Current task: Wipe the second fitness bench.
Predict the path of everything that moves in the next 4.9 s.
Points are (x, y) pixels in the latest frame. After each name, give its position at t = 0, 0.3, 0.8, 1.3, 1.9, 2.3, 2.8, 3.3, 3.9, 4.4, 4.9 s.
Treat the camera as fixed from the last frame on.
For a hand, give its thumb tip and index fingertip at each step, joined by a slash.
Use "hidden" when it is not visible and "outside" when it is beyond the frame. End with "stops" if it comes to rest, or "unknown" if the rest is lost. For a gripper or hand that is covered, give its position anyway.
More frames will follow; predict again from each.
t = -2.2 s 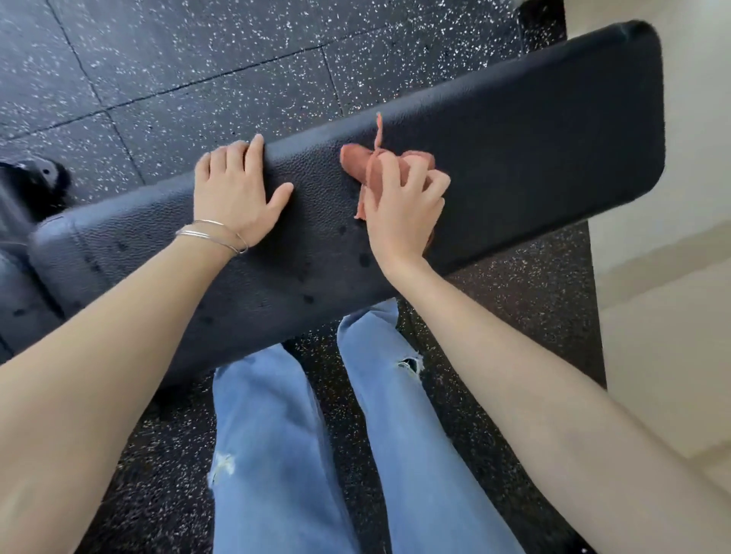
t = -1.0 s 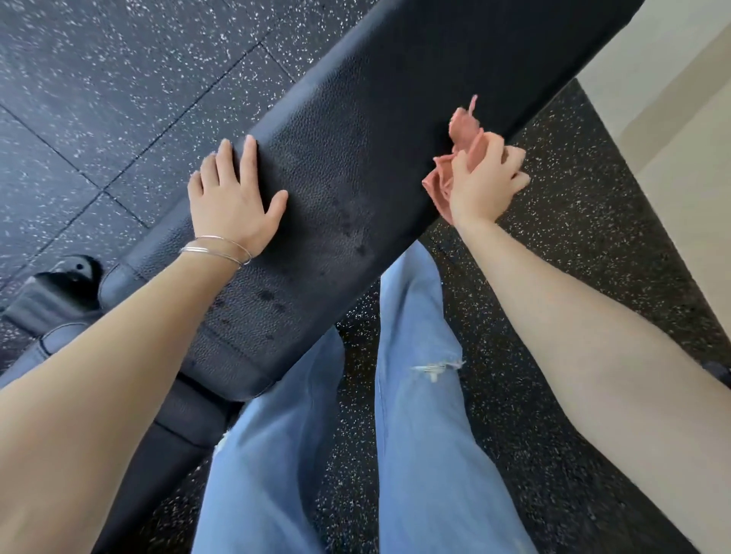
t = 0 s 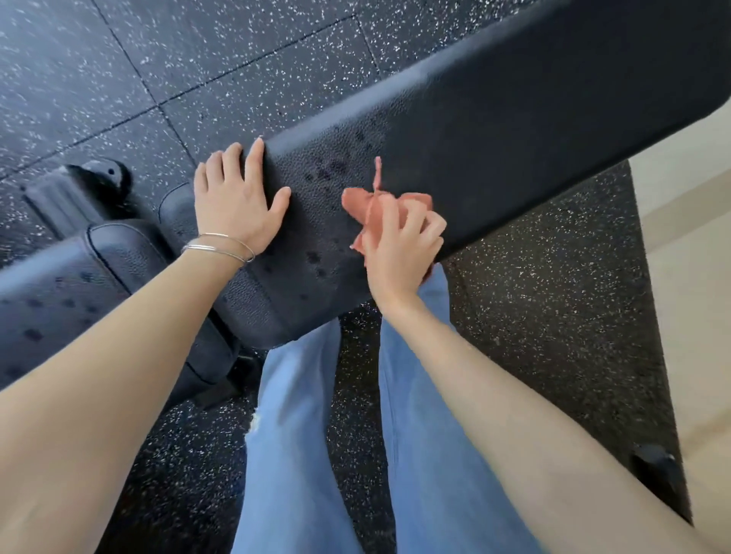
reddish-brown towel: (383, 219) (376, 220) (385, 170) (445, 48) (359, 96) (247, 158) (386, 138) (284, 291) (239, 234) (197, 194) (201, 227)
left hand: (284, 189)/(252, 141) (283, 178)/(245, 138) (288, 153)/(251, 137) (288, 153)/(248, 134) (249, 177)/(211, 158) (184, 228)/(151, 197) (169, 242)/(139, 218) (175, 247)/(145, 229) (168, 259)/(147, 231) (162, 268)/(145, 226) (160, 270)/(144, 228)
right hand: (369, 237)/(384, 210) (381, 241)/(371, 211) (379, 202)/(380, 165) (435, 34)/(444, 8) (342, 95)/(352, 61) (227, 162)/(238, 132) (380, 142)/(398, 126) (296, 315)/(278, 291) (237, 249)/(231, 216) (183, 195)/(182, 158) (195, 236)/(200, 203)

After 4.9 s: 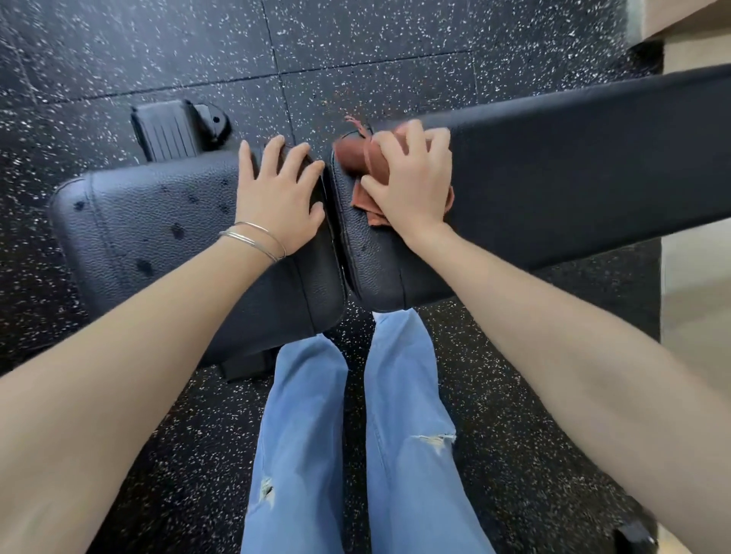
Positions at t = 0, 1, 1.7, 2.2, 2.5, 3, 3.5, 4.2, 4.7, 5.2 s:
reddish-brown towel: (375, 171) (366, 218) (343, 126) (395, 284) (467, 272) (406, 165) (312, 269) (274, 266) (230, 159) (270, 315)
left hand: (319, 201)/(316, 158) (313, 205)/(279, 134) (303, 202)/(274, 136) (307, 228)/(287, 170) (311, 234)/(292, 179) (303, 244)/(290, 186) (212, 260)/(187, 203) (146, 232)/(106, 178) (157, 234)/(111, 187) (162, 259)/(115, 213)
right hand: (368, 178)/(383, 148) (362, 238)/(366, 198) (328, 126)/(337, 87) (390, 280)/(383, 283) (464, 281)/(459, 264) (397, 163)/(416, 135) (309, 282)/(304, 246) (275, 287)/(269, 250) (208, 154)/(217, 115) (267, 316)/(256, 305)

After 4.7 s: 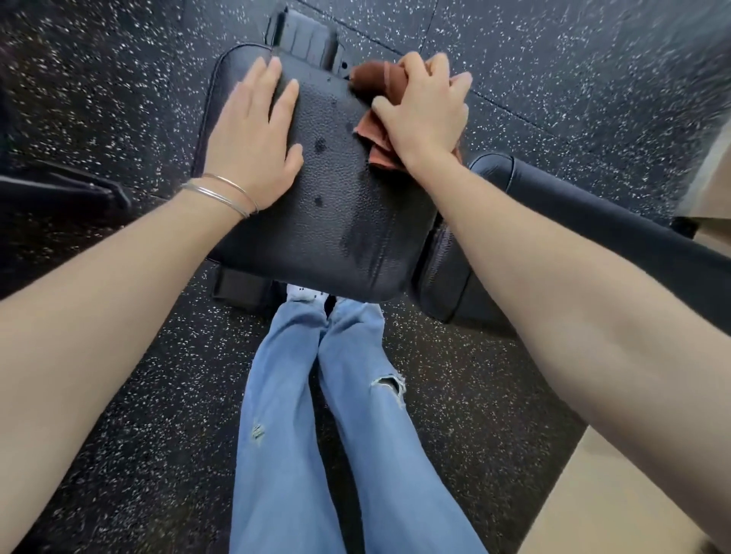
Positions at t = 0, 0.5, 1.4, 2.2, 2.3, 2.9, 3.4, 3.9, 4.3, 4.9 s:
reddish-brown towel: (388, 112) (345, 265) (335, 199) (370, 117) (306, 83) (284, 262) (250, 186) (246, 126) (216, 191) (224, 128)
left hand: (298, 139)/(286, 73) (287, 163)/(274, 98) (251, 211)/(212, 137) (241, 217)/(215, 129) (241, 215)/(215, 127) (173, 180)/(171, 122) (187, 84)/(238, 36) (160, 69)/(217, 29) (134, 62)/(176, 27) (133, 72)/(147, 32)
right hand: (377, 97)/(402, 69) (343, 264)/(338, 250) (333, 212)/(329, 178) (362, 103)/(393, 71) (298, 70)/(321, 23) (282, 293)/(274, 254) (238, 201)/(257, 164) (239, 123)/(265, 93) (215, 205)/(212, 182) (212, 136)/(224, 104)

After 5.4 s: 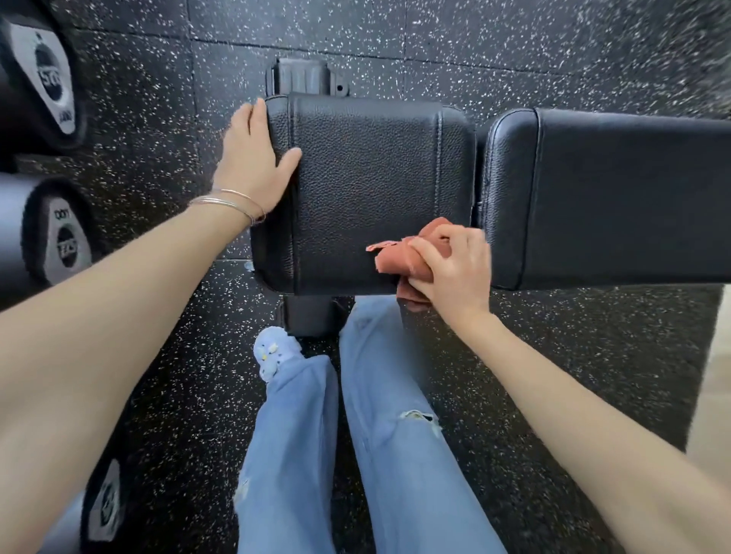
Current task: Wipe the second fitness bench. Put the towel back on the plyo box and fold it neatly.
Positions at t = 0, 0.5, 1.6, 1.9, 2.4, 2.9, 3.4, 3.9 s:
reddish-brown towel: (413, 260) (445, 192) (420, 274) (392, 289) hidden hidden hidden hidden
left hand: (293, 144)/(252, 96) (327, 131)/(280, 79) (307, 214)/(257, 151) (270, 270)/(261, 199) unknown
right hand: (411, 277)/(414, 246) (439, 196)/(458, 171) (410, 294)/(425, 265) (385, 289)/(404, 261) unknown

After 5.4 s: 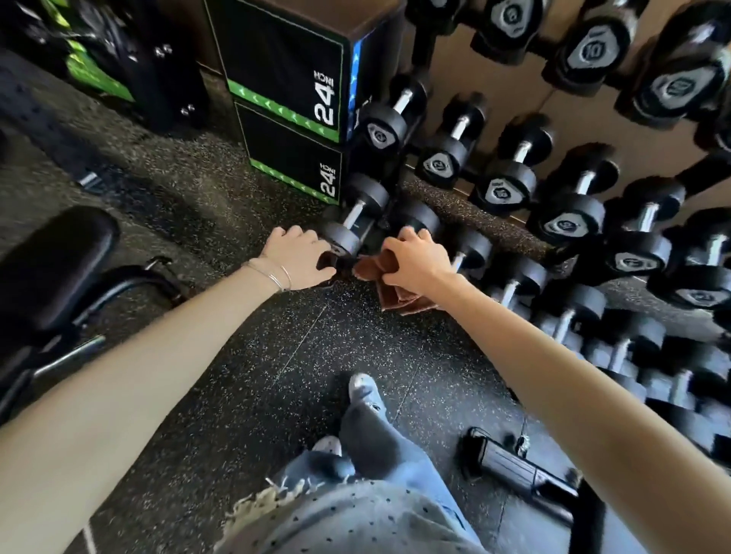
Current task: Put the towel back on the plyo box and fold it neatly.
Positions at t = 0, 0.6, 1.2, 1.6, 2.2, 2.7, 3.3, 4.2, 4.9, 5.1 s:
reddish-brown towel: (392, 282) (344, 199) (293, 142) (259, 101) (276, 48) (294, 12) (312, 7) outside outside (313, 4)
left hand: (335, 266)/(327, 243) (291, 193)/(281, 178) (246, 143)/(241, 135) (214, 91)/(214, 84) (241, 41)/(242, 38) (269, 1)/outside outside outside outside outside
right hand: (384, 277)/(385, 247) (336, 194)/(331, 174) (286, 139)/(279, 124) (253, 98)/(248, 84) (272, 46)/(270, 35) (293, 9)/outside outside outside outside (340, 0)/(335, 3)

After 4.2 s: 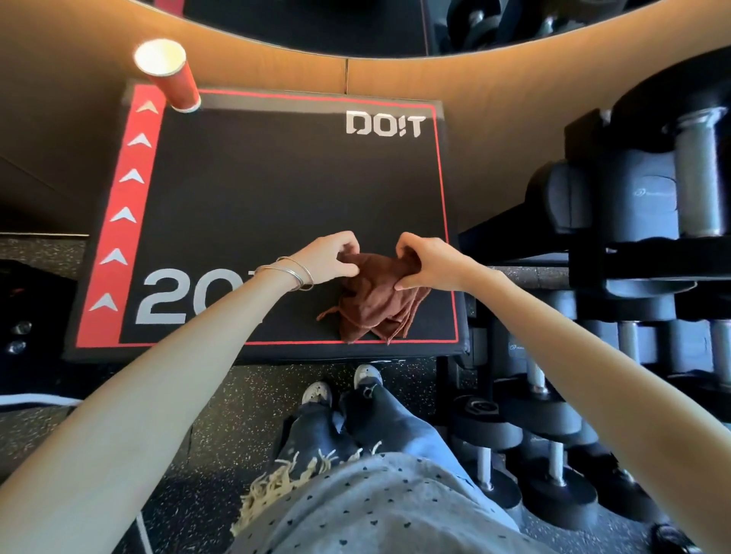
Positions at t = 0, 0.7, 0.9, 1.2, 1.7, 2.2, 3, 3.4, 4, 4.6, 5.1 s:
reddish-brown towel: (380, 295) (360, 278) (362, 284) (337, 286) (325, 280) (259, 228) (251, 243) (329, 264) (336, 261) (330, 255) (349, 276)
left hand: (356, 270)/(355, 260) (334, 236)/(337, 222) (361, 281)/(368, 257) (334, 266)/(343, 262) (358, 280)/(355, 260) (234, 226)/(238, 216) (233, 281)/(241, 267) (273, 272)/(277, 268) (293, 250)/(293, 249) (337, 315)/(334, 289) (317, 289)/(320, 294)
right hand: (396, 289)/(401, 259) (405, 245)/(389, 228) (407, 252)/(391, 249) (405, 255)/(389, 251) (410, 254)/(387, 254) (345, 238)/(326, 235) (286, 224)/(281, 221) (368, 277)/(375, 251) (362, 225)/(362, 217) (371, 281)/(383, 259) (392, 297)/(395, 275)

